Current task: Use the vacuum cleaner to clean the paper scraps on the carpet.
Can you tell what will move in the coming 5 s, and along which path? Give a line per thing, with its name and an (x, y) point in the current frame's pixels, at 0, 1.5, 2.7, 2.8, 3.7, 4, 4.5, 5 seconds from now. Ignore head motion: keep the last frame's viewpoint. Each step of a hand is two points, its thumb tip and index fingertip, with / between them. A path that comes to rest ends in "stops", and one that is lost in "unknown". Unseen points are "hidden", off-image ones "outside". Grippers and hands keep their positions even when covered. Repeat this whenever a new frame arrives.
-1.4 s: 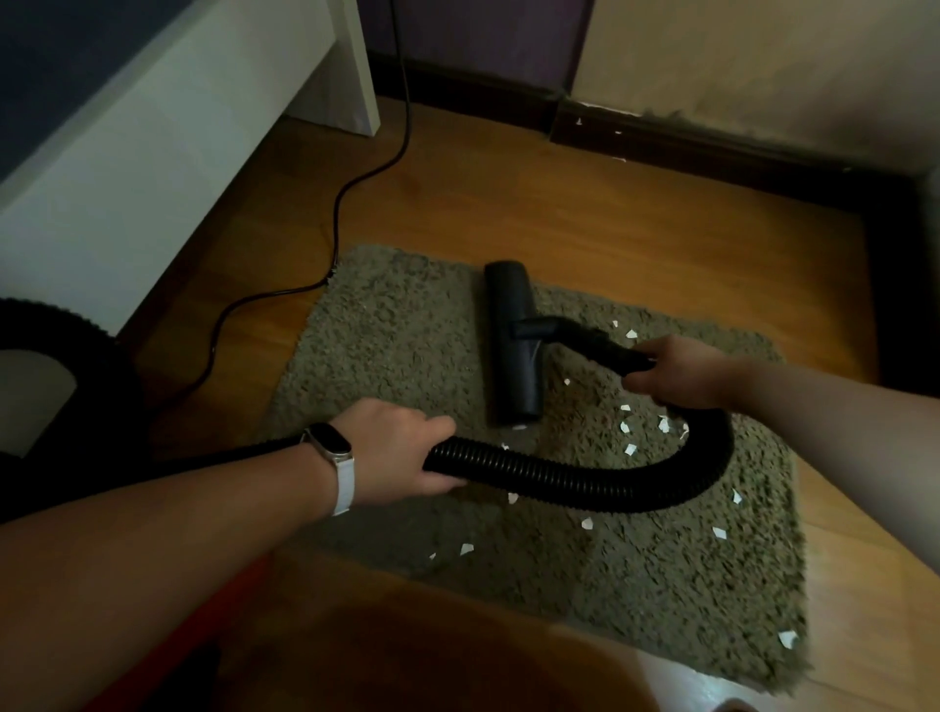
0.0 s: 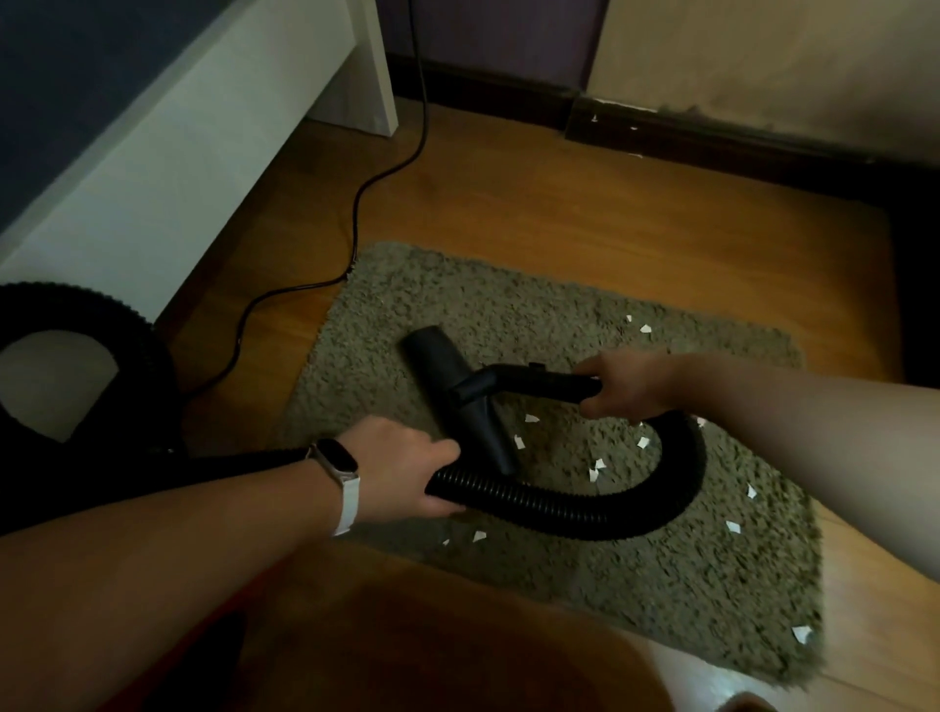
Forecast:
black vacuum hose with floor nozzle: (587, 517) (609, 625) (576, 642) (569, 646) (647, 578) (639, 589) (654, 539) (658, 566)
left hand: (468, 496)/(447, 462) (504, 634)/(481, 586) (475, 637)/(461, 588) (471, 636)/(459, 586) (531, 546)/(509, 495) (538, 576)/(493, 522) (578, 561)/(520, 525) (582, 585)/(521, 542)
right hand: (580, 406)/(577, 399) (612, 471)/(605, 449) (565, 486)/(547, 449) (557, 491)/(538, 454) (665, 455)/(660, 434) (632, 475)/(621, 448) (663, 425)/(659, 411) (665, 443)/(655, 425)

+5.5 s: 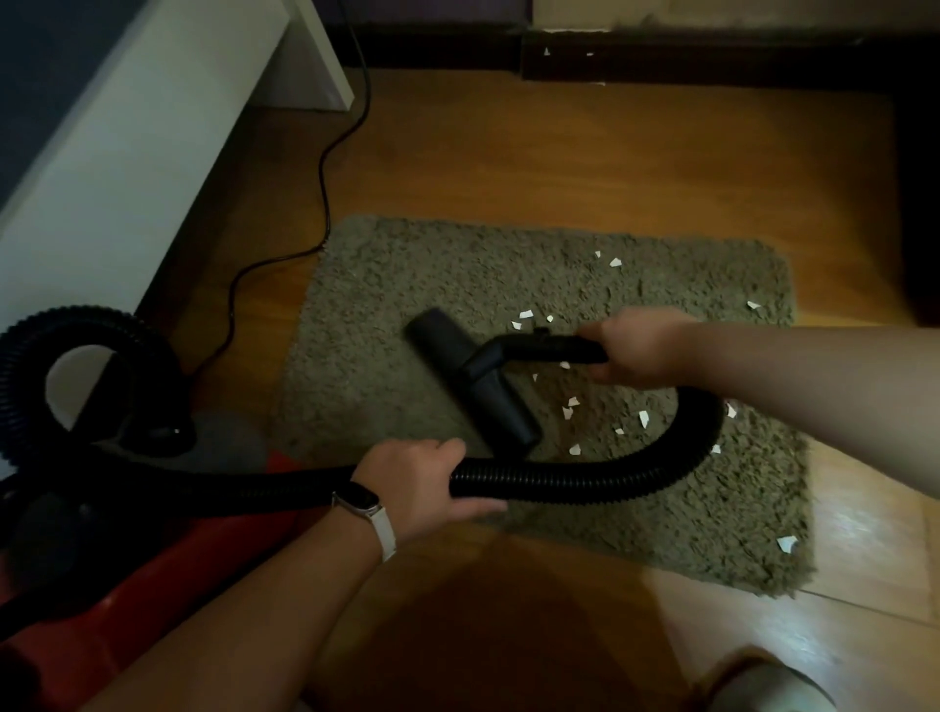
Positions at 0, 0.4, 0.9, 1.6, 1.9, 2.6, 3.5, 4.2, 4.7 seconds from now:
black vacuum hose with floor nozzle: (587, 483) (642, 434) (614, 446) (615, 444) (617, 464) (704, 472) (714, 504) (678, 520) (695, 530)
left hand: (505, 502)/(455, 473) (560, 452)/(509, 423) (541, 467)/(491, 438) (542, 465)/(492, 437) (542, 476)/(495, 443) (598, 480)/(545, 445) (619, 518)/(571, 473) (592, 531)/(546, 486) (598, 534)/(555, 485)
right hand: (589, 367)/(582, 350) (695, 324)/(704, 315) (644, 329)/(642, 322) (648, 329)/(647, 321) (636, 351)/(632, 341) (774, 365)/(784, 358) (769, 383)/(766, 371) (708, 397)/(690, 372) (719, 412)/(700, 390)

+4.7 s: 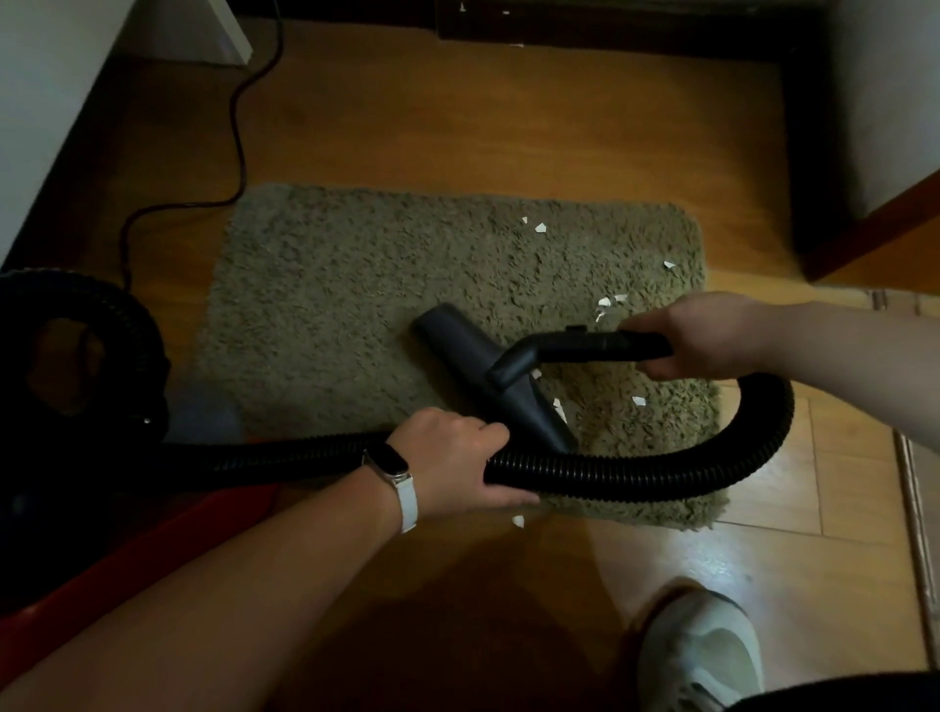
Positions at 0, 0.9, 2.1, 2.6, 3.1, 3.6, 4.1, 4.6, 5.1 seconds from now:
black vacuum hose with floor nozzle: (624, 479) (610, 480) (622, 485) (623, 520) (612, 583) (589, 581) (620, 581) (629, 508) (614, 464)
left hand: (535, 492)/(492, 451) (521, 500)/(479, 458) (536, 497)/(494, 460) (520, 495)/(487, 455) (527, 536)/(482, 484) (524, 528)/(481, 476) (552, 540)/(503, 483) (558, 470)/(502, 430) (545, 434)/(487, 403)
right hand: (641, 366)/(624, 347) (625, 372)/(600, 340) (642, 381)/(621, 349) (684, 406)/(683, 383) (704, 486)/(716, 467) (641, 475)/(645, 451) (696, 476)/(701, 453) (751, 439)/(771, 432) (704, 379)/(712, 373)

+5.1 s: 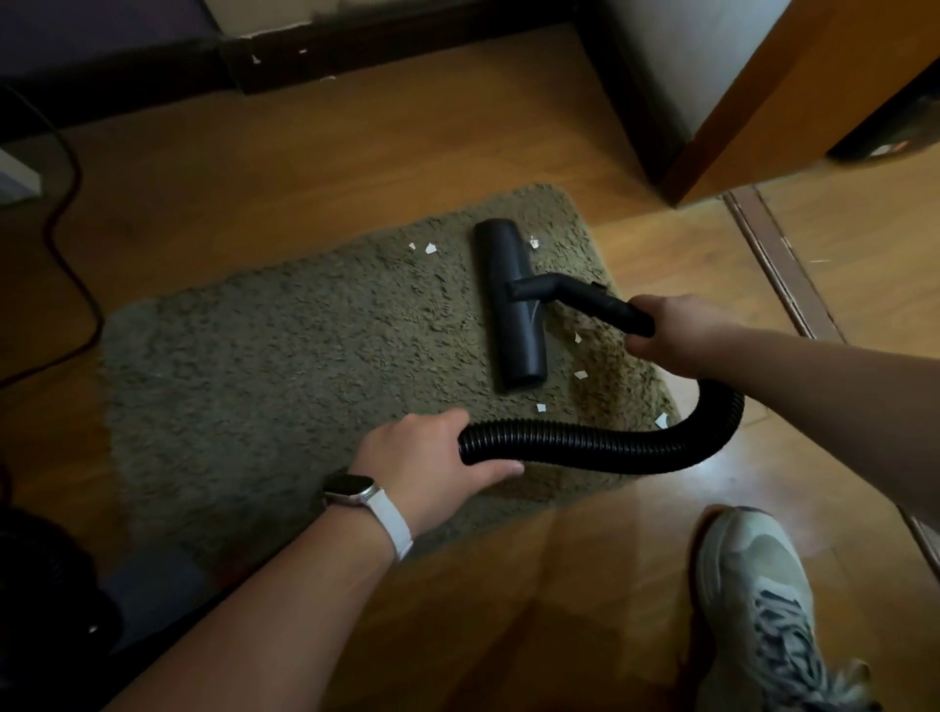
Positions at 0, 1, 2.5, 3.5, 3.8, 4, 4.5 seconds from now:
black vacuum hose with floor nozzle: (590, 448) (586, 454) (551, 339) (590, 398) (589, 402) (591, 396) (620, 383)
left hand: (523, 458)/(457, 451) (520, 469)/(456, 456) (492, 375)/(446, 379) (542, 421)/(488, 404) (547, 428)/(489, 412) (550, 423)/(493, 408) (573, 403)/(517, 383)
right hand: (629, 335)/(633, 326) (618, 338)/(617, 327) (557, 233)/(548, 219) (581, 301)/(572, 282) (587, 295)/(575, 275) (588, 292)/(568, 260) (653, 272)/(651, 264)

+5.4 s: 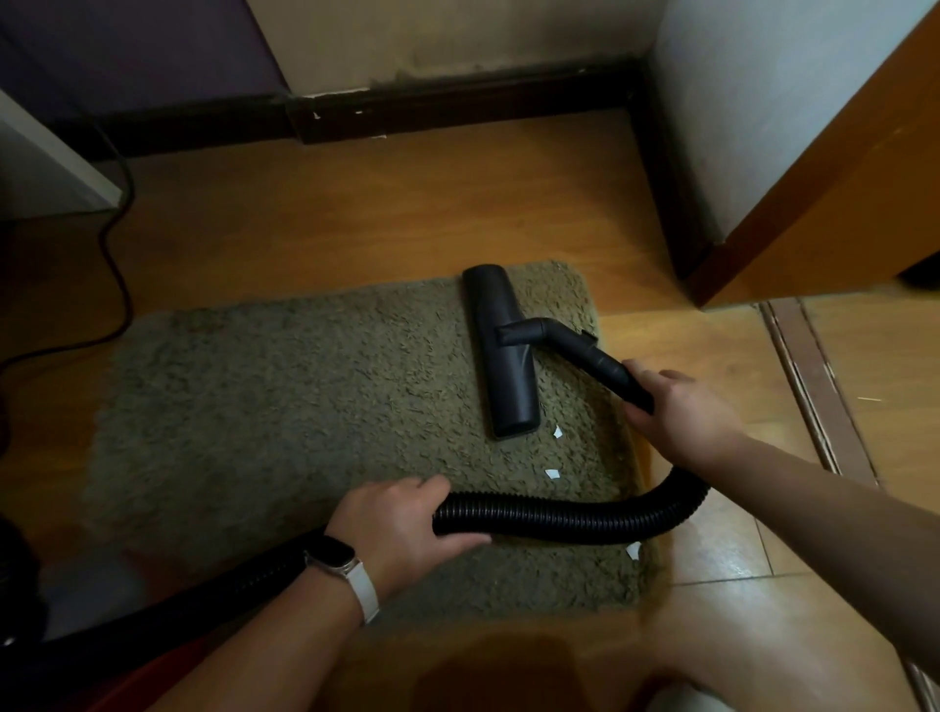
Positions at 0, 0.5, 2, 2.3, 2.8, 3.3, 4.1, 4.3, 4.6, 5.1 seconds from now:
black vacuum hose with floor nozzle: (561, 521) (555, 537) (621, 614) (615, 624) (575, 636) (604, 617) (633, 659) outside outside outside
left hand: (489, 532)/(448, 496) (479, 559)/(444, 508) (538, 602)/(493, 555) (533, 612)/(491, 563) (501, 618)/(465, 570) (519, 608)/(483, 554) (533, 643)/(494, 593) (551, 674)/(512, 614) (557, 701)/(523, 637) (551, 675)/(511, 615)
right hand: (625, 399)/(621, 361) (604, 396)/(607, 387) (717, 531)/(716, 496) (702, 535)/(701, 503) (618, 544)/(603, 489) (689, 514)/(685, 483) (735, 563)/(730, 525) (781, 660)/(780, 607) outside/(778, 663) (747, 659)/(741, 593)

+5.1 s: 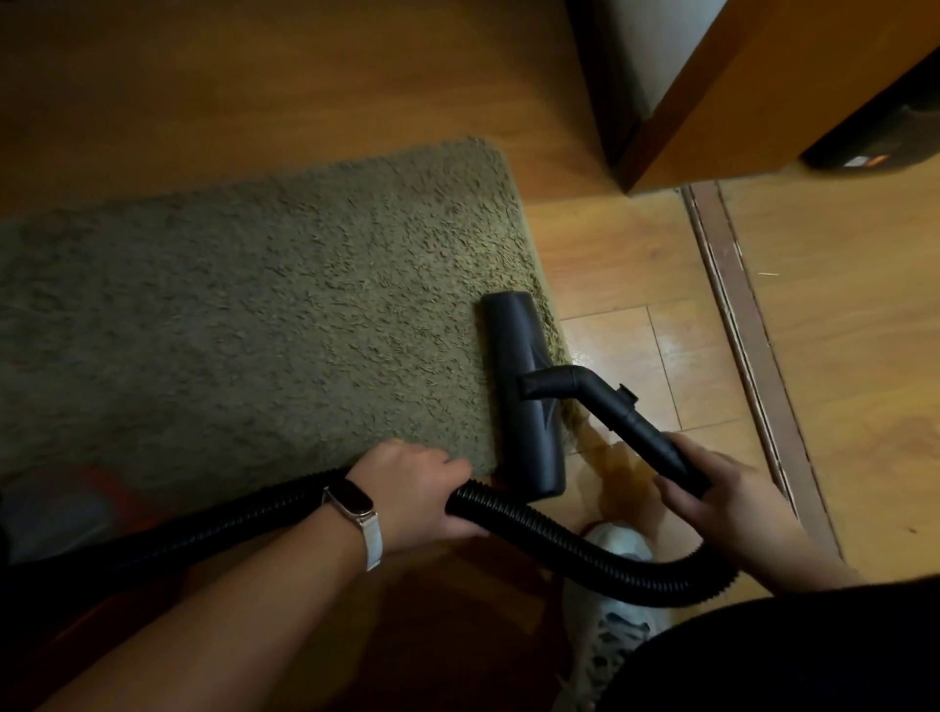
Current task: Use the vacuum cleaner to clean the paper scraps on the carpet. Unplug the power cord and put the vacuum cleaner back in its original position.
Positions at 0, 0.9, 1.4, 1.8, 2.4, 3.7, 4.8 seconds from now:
black vacuum hose with floor nozzle: (570, 555) (520, 545) (508, 515) (455, 496) (466, 525) outside outside
left hand: (493, 526)/(455, 485) (443, 530)/(422, 491) (419, 522)/(390, 486) (365, 513)/(336, 480) (378, 580)/(352, 549) outside outside
right hand: (657, 491)/(655, 441) (565, 445)/(550, 395) (565, 403)/(555, 366) (485, 367)/(476, 335) (486, 375)/(487, 325) outside outside

